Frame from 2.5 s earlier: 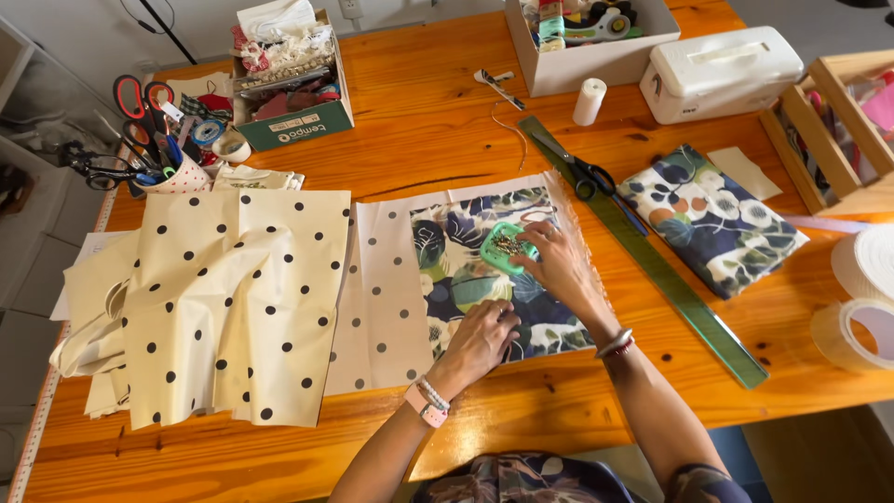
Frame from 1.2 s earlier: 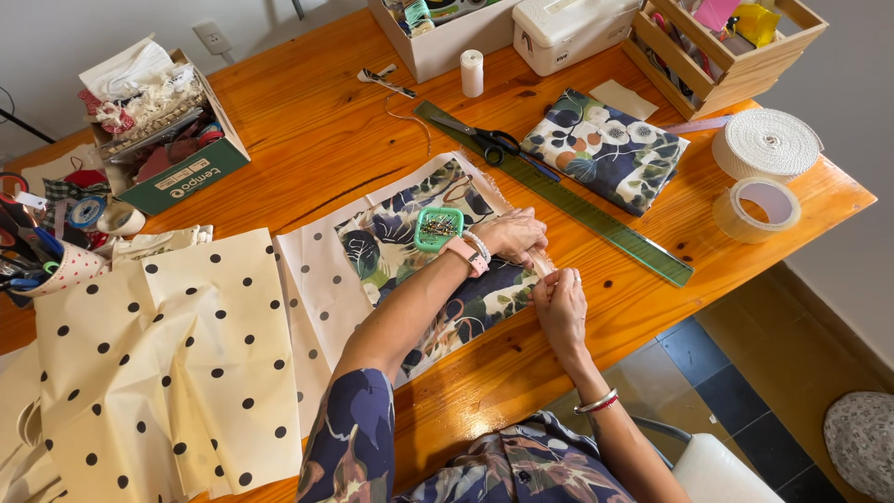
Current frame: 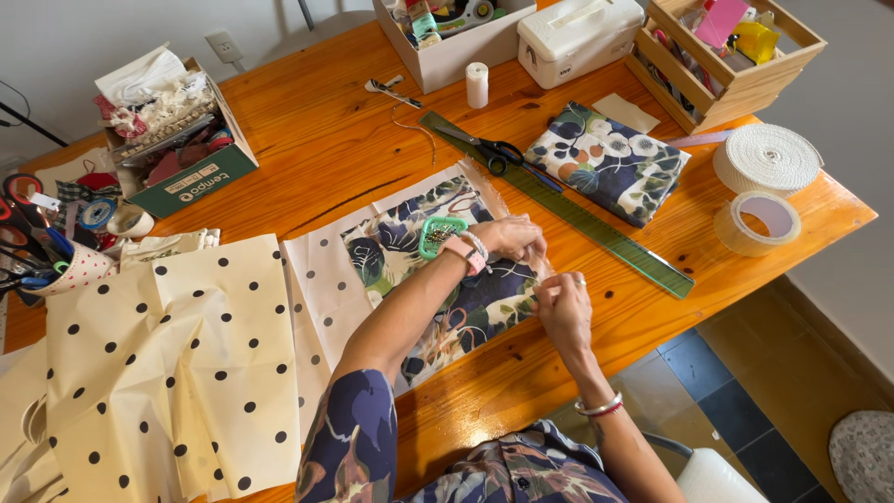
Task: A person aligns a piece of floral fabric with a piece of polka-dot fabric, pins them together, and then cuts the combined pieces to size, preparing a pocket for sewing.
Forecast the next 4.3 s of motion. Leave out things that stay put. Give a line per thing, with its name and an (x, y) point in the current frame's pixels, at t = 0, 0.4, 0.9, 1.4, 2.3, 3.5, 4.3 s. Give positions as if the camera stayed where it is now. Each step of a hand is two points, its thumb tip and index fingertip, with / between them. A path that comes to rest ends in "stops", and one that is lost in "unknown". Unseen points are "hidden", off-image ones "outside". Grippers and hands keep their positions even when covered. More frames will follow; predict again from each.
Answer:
pale pink backing fabric with dots showing: (326, 291) (329, 314) (325, 305) (324, 286) (324, 271) (324, 286) (324, 281)
left hand: (526, 258)/(536, 259) (532, 304)/(530, 267) (504, 300)/(498, 278) (495, 229)/(507, 208) (494, 214)/(496, 218) (430, 239)/(424, 210) (437, 198)/(436, 184)
right hand: (538, 290)/(544, 291) (505, 252)/(503, 247) (448, 215)/(450, 219) (502, 227)/(506, 229) (508, 227)/(510, 228) (487, 222)/(474, 196) (441, 234)/(448, 232)

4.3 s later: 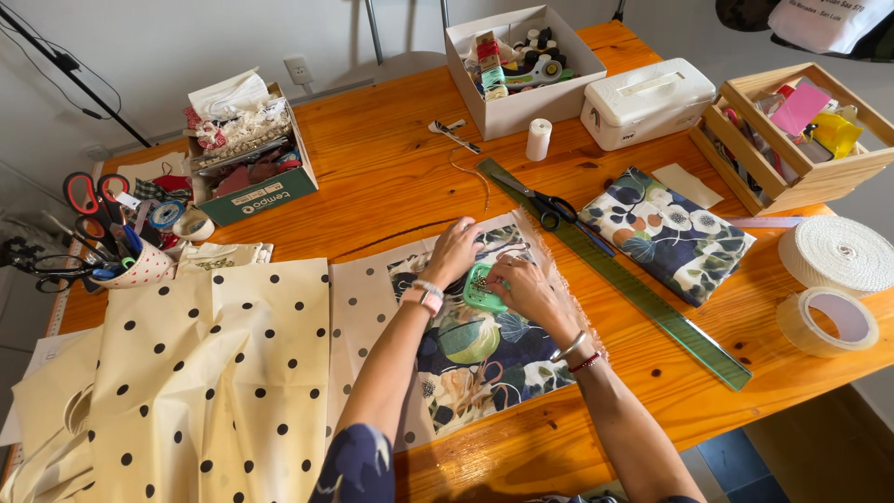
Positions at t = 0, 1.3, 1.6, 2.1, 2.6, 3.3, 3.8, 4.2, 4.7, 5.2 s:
floral fabric pocket piece: (482, 328) (488, 316) (486, 314) (487, 314) (486, 314) (488, 314) (485, 317) (491, 315) stops
pale pink backing fabric with dots showing: (363, 314) (371, 299) (370, 301) (370, 301) (371, 299) (372, 299) (365, 305) (398, 369) (408, 371) (408, 367)
left hand: (484, 247)/(485, 233) (504, 219)/(499, 217) (505, 221)/(498, 218) (495, 218)/(497, 212) (497, 220)/(502, 217) (499, 218)/(505, 217) (474, 234)/(481, 226) (424, 256)/(419, 236) (432, 257)/(423, 236) (446, 247)/(428, 228)
right hand: (487, 287)/(493, 286) (496, 263)/(493, 258) (521, 216)/(522, 209) (514, 219)/(517, 217) (514, 218)/(517, 215) (513, 216)/(513, 214) (517, 228)/(510, 205) (489, 278)/(488, 269) (489, 278)/(490, 274) (498, 258)/(490, 254)

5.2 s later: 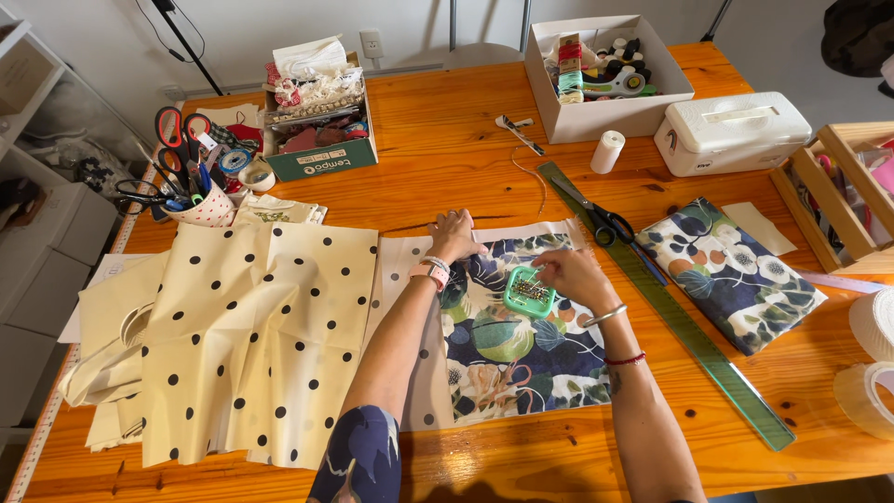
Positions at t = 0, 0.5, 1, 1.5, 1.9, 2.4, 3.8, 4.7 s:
green pin box: (528, 291) (528, 291) (528, 291) (528, 291) (528, 291) (528, 291) (523, 255) (525, 288)
pale pink backing fabric with dots showing: (426, 363) (422, 359) (422, 359) (421, 357) (423, 361) (425, 361) (397, 310) (397, 310)
left hand: (486, 251)/(471, 229) (474, 244)/(475, 238) (466, 238)/(476, 241) (464, 238)/(474, 240) (465, 242)/(478, 238) (466, 242)/(477, 243) (485, 273)/(488, 255) (474, 293)/(477, 280)
right hand: (539, 274)/(531, 268) (489, 242)/(491, 238) (488, 238)/(488, 237) (487, 238)/(491, 238) (485, 243)/(487, 241) (493, 243)/(489, 242) (515, 285)/(513, 232) (522, 329)/(515, 267)

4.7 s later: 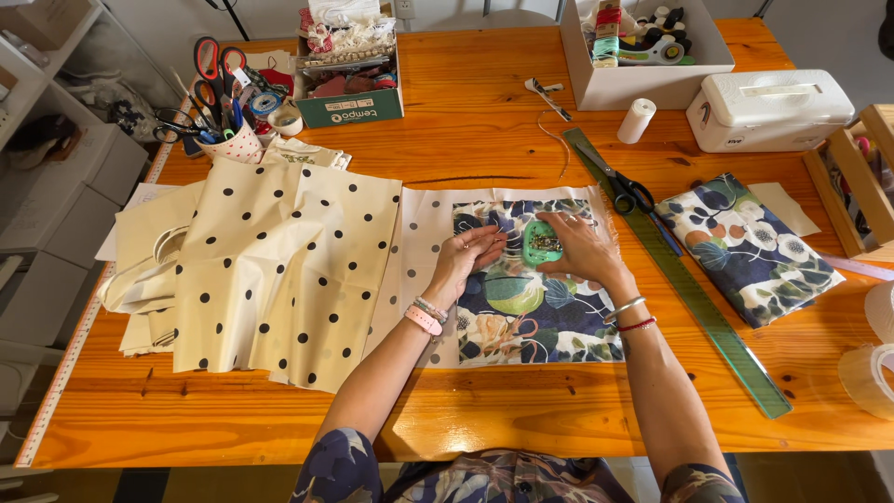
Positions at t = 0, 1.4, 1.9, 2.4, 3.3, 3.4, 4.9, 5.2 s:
pale pink backing fabric with dots showing: (418, 258) (429, 288) (429, 280) (429, 279) (423, 281) (423, 282) (425, 272) (425, 272)
left hand: (493, 238)/(497, 226) (455, 195)/(444, 172) (459, 200)/(451, 194) (455, 200)/(445, 200) (456, 206)/(445, 202) (456, 205)/(445, 201) (443, 183)/(451, 160) (463, 232)/(456, 198)
right hand: (536, 275)/(535, 216) (471, 220)/(475, 222) (462, 211)/(467, 215) (459, 209)/(464, 214) (449, 217)/(459, 224) (449, 214)/(460, 223) (461, 217)/(468, 206) (469, 222)/(475, 198)

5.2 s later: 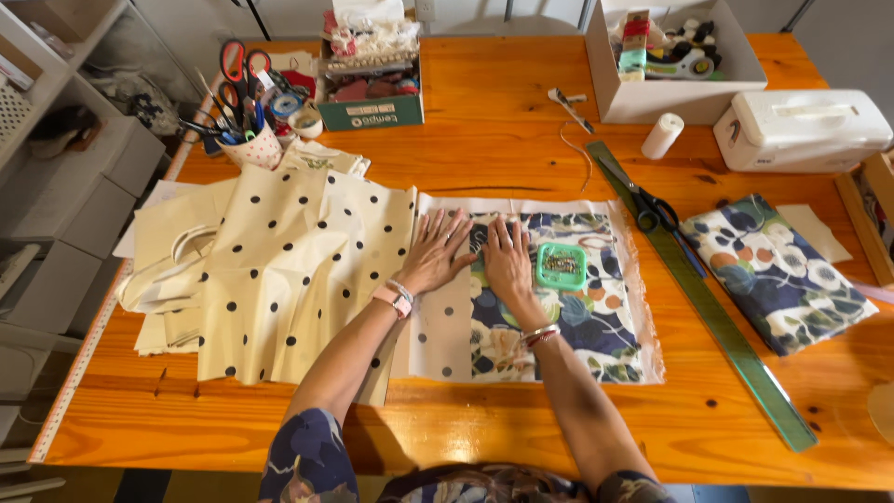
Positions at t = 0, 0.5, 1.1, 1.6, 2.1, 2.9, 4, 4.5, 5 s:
pale pink backing fabric with dots showing: (441, 321) (441, 321) (449, 315) (449, 315) (449, 308) (447, 298) (449, 268) stops
left hand: (478, 258)/(472, 222) (516, 405)/(518, 349) (471, 382)/(492, 360) (469, 384)/(476, 376) (463, 379)/(471, 372) (476, 384)/(476, 379) (493, 394)/(490, 351) (516, 310)/(501, 275) (523, 325)/(501, 284)
right hand: (484, 245)/(491, 221) (569, 267)/(569, 265) (557, 259)/(557, 255) (481, 350)/(479, 343) (478, 354)/(477, 350) (475, 354)/(473, 346) (506, 316)/(511, 289) (511, 315)/(513, 284) (654, 224)/(658, 209)

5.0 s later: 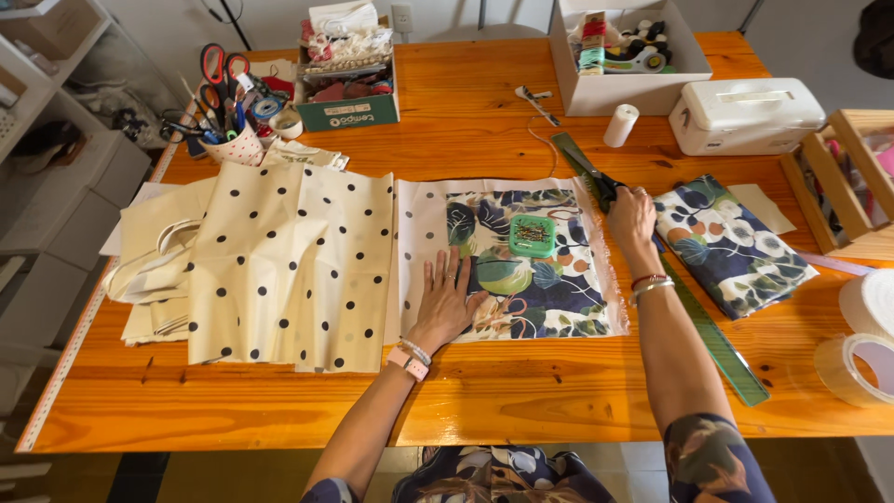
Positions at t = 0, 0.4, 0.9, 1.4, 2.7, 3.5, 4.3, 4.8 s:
black-handled fabric scissors: (603, 186) (607, 175) (478, 404) (443, 375) (435, 366) (433, 345) (432, 342) (426, 321)
left hand: (489, 292)/(468, 257) (478, 305)/(458, 265) (412, 333)/(450, 303) (423, 336)/(443, 302) (428, 326)/(444, 294) (427, 326)/(442, 294) (425, 324)/(438, 292) (423, 325)/(434, 290)
right hand: (613, 204)/(616, 191) (622, 194)/(629, 193) (504, 429)/(495, 457) (458, 377)/(450, 418) (450, 368)/(447, 403) (450, 340)/(441, 377) (444, 342)/(441, 371) (438, 313)/(436, 352)

